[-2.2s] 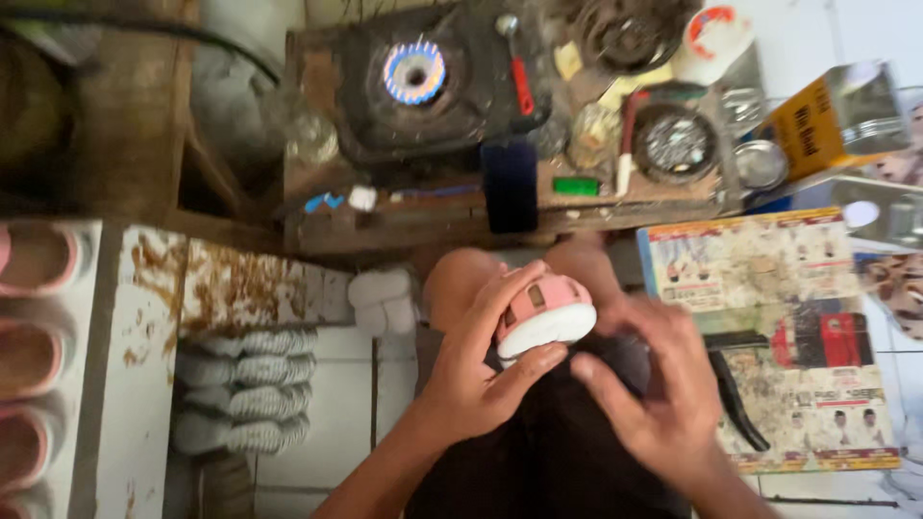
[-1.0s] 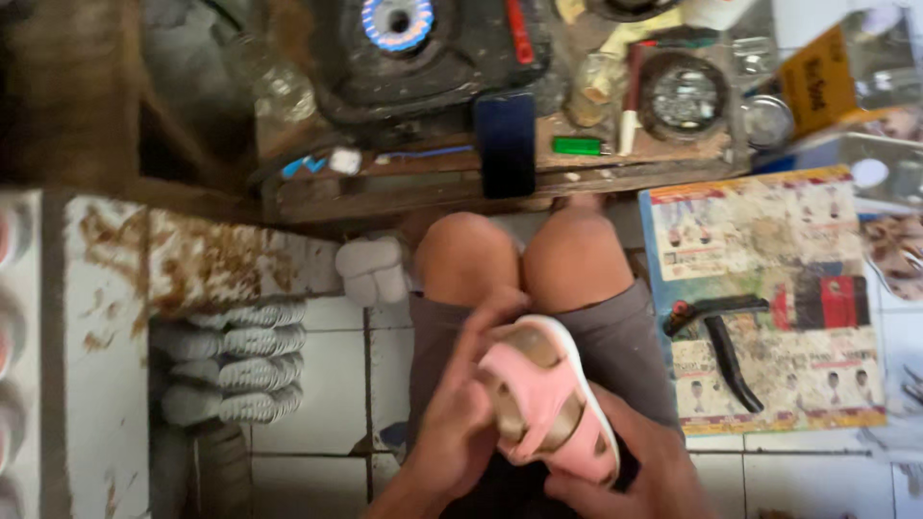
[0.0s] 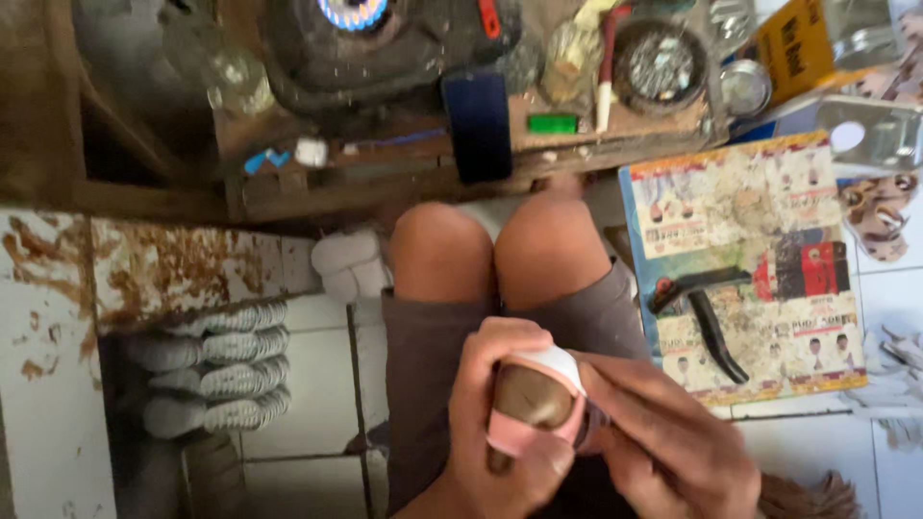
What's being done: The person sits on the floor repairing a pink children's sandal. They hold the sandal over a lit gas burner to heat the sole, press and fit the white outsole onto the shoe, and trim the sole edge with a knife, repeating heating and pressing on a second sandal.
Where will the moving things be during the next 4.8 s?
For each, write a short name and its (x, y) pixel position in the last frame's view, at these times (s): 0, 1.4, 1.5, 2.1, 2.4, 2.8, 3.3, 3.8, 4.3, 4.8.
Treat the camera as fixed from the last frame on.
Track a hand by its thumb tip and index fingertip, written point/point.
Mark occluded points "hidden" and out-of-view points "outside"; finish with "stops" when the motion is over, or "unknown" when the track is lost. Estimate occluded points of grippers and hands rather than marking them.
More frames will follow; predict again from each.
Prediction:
pink sandal with white sole: (537, 407) (519, 362) (519, 360) (520, 368) (525, 372) (568, 392) (558, 429) (561, 424) (548, 404) (548, 407)
black cobbler's hammer: (704, 310) (691, 353) (694, 363) (710, 419) (717, 440) (760, 429) (708, 357) (674, 316) (727, 407) (727, 427)
left hand: (561, 449)/(526, 346) (498, 354)/(535, 308) (495, 348)/(532, 305) (489, 350)/(522, 299) (470, 337)/(508, 292) (457, 353)/(542, 317) (579, 487)/(573, 418) (572, 460)/(573, 411) (547, 393)/(548, 351) (538, 368)/(555, 354)
right hand: (616, 431)/(589, 375) (624, 401)/(603, 366) (626, 411)/(598, 380) (647, 456)/(610, 424) (669, 464)/(623, 429) (732, 447)/(685, 389) (689, 392)/(623, 389) (650, 394)/(600, 384) (664, 454)/(632, 417) (664, 464)/(624, 431)

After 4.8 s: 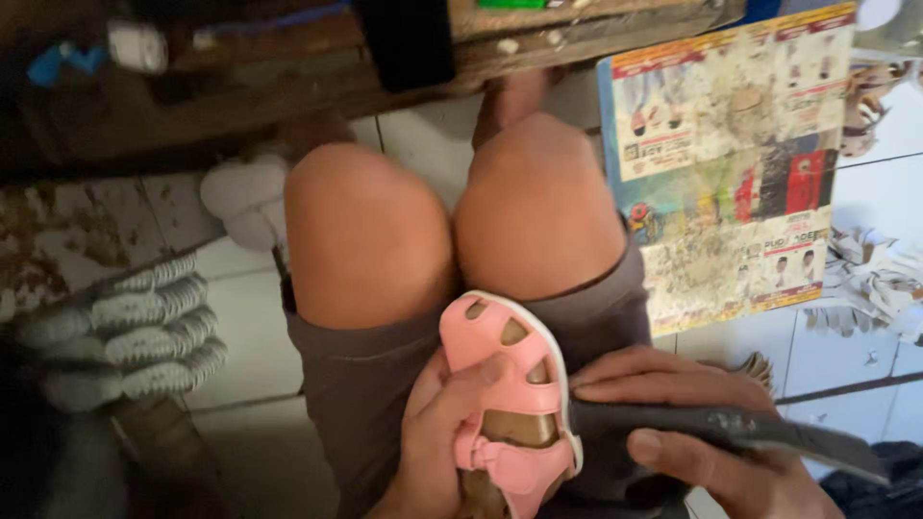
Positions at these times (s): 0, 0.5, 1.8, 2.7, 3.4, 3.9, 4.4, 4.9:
pink sandal with white sole: (508, 404) (499, 405) (493, 396) (508, 379) (526, 379) (543, 405) (545, 399) (399, 305)
black cobbler's hammer: (728, 428) (716, 452) (715, 442) (735, 372) (760, 351) (750, 367) (760, 371) (687, 390)
left hand: (494, 359)/(514, 326) (466, 350)/(519, 349) (508, 383)/(518, 347) (534, 413)/(523, 346) (556, 427)/(544, 358) (567, 446)/(544, 353) (582, 455)/(558, 359) (396, 287)/(373, 238)
right hand: (643, 453)/(595, 405) (635, 467)/(592, 416) (623, 447)/(605, 400) (644, 409)/(600, 368) (671, 408)/(613, 371) (652, 410)/(604, 373) (697, 422)/(643, 379) (645, 397)/(592, 328)

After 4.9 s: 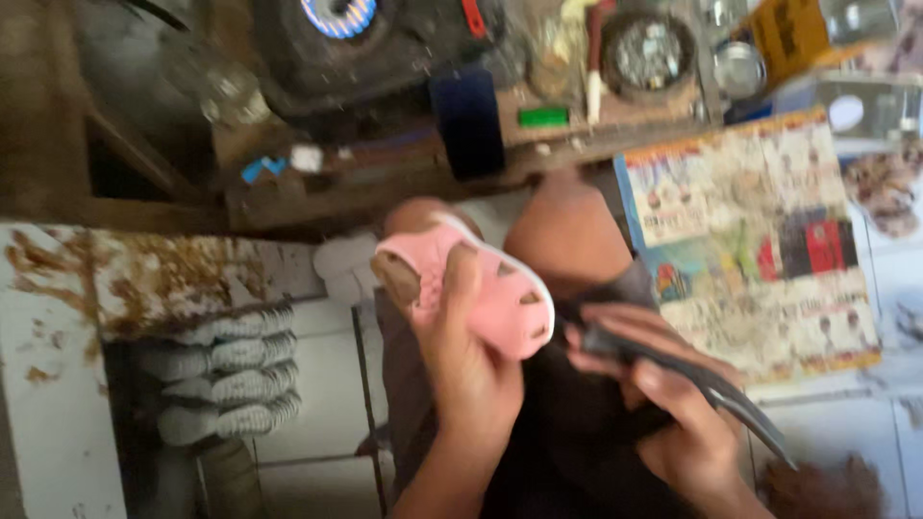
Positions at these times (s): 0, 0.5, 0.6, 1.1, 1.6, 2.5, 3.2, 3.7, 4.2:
pink sandal with white sole: (464, 285) (464, 292) (468, 300) (481, 328) (520, 358) (506, 353) (516, 369) (516, 357) (590, 364)
black cobbler's hammer: (689, 375) (685, 393) (687, 389) (704, 392) (736, 402) (694, 387) (707, 382) (706, 361) (707, 284)
left hand: (464, 263)/(450, 248) (487, 290)/(470, 271) (488, 313)/(457, 281) (539, 352)/(532, 321) (539, 373)/(506, 301) (500, 351)/(518, 298) (502, 370)/(520, 313) (542, 384)/(539, 311) (641, 435)/(597, 301)
right hand: (651, 374)/(611, 336) (609, 381)/(592, 341) (628, 380)/(595, 342) (620, 398)/(588, 368) (654, 427)/(620, 390) (608, 405)/(583, 377) (636, 402)/(601, 371) (637, 379)/(608, 355) (694, 275)/(712, 242)

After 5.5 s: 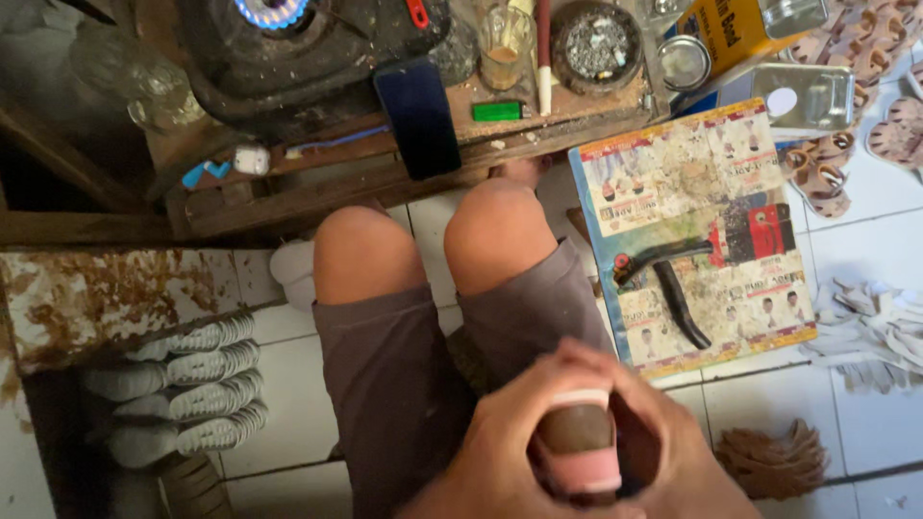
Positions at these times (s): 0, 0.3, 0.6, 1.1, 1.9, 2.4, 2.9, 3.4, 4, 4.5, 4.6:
pink sandal with white sole: (577, 440) (563, 406) (585, 290) (599, 274) (477, 392) (478, 344) (536, 390) (550, 375) (780, 273) (771, 278) (773, 277)
left hand: (625, 511)/(605, 386) (515, 307)/(517, 226) (606, 280)/(625, 251) (634, 300)/(614, 225) (446, 431)/(505, 314) (481, 397)/(419, 285) (568, 427)/(500, 336) (578, 387)/(492, 346) (561, 345)/(545, 283) (549, 338)/(550, 303) (553, 340)/(554, 304)
right hand: (571, 506)/(568, 362) (572, 445)/(581, 393) (576, 367)/(584, 390) (611, 250)/(601, 192) (560, 368)/(513, 278) (559, 359)/(507, 304) (561, 446)/(546, 333) (566, 423)/(549, 353) (827, 269)/(800, 268) (780, 298)/(846, 283) (766, 293)/(811, 285)

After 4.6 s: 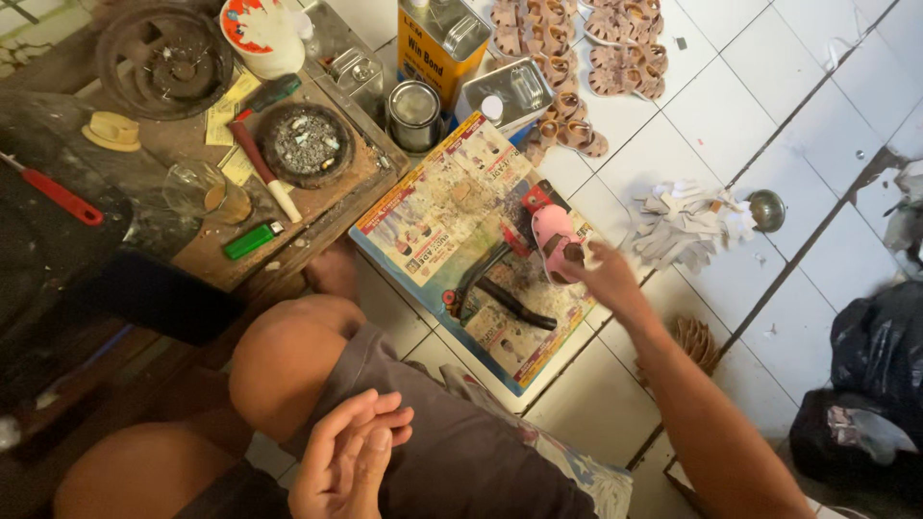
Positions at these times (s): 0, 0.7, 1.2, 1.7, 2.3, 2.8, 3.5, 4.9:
pink sandal with white sole: (558, 244) (389, 226) (396, 367) outside outside outside outside hidden
left hand: (383, 433)/(372, 397) (295, 266)/(341, 247) (411, 376)/(381, 331) outside outside outside outside outside
right hand: (559, 260)/(587, 233) (435, 287)/(373, 284) (408, 354)/(376, 277) (277, 428)/(236, 400) outside outside outside (71, 252)/(17, 292)

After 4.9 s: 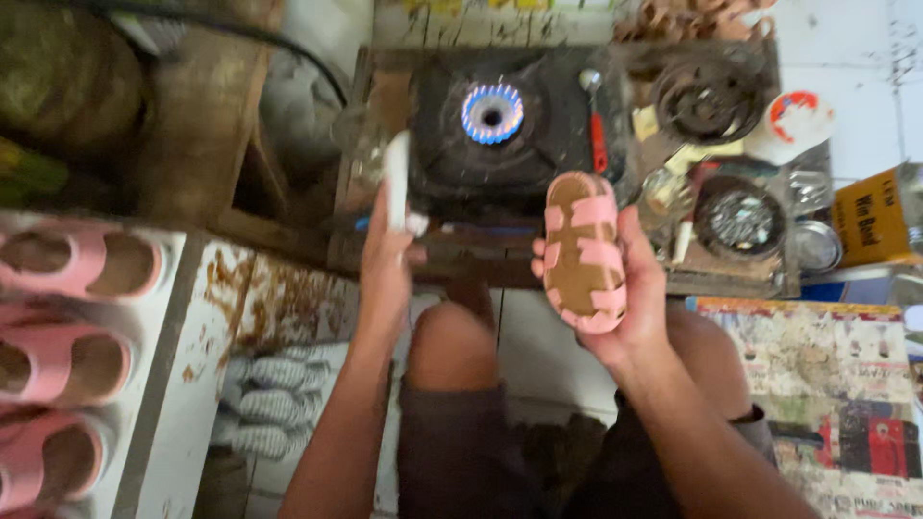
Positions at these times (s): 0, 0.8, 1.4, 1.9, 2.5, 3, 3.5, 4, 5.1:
pink sandal upper on brown last: (583, 252) (617, 231) (615, 185) (450, 52) (452, 66) (476, 83) (655, 308) (603, 503) outside
white outsole: (397, 180) (427, 49) (476, 105) (478, 217) (543, 262) (534, 254) (503, 298) (541, 454) (542, 477)
left hand: (405, 230)/(390, 178) (460, 76)/(418, 25) (493, 129)/(444, 75) (464, 188)/(468, 169) (525, 226)/(548, 212) (515, 222)/(531, 207) (445, 263)/(486, 225) (501, 432)/(531, 375) (503, 504)/(545, 447)
right hand: (634, 208)/(571, 201) (668, 197)/(608, 184) (655, 139)/(610, 144) (448, 53)/(488, 45) (446, 63)/(482, 52) (464, 78)/(491, 73) (717, 269)/(639, 251) (591, 504)/(634, 421) outside/(607, 504)

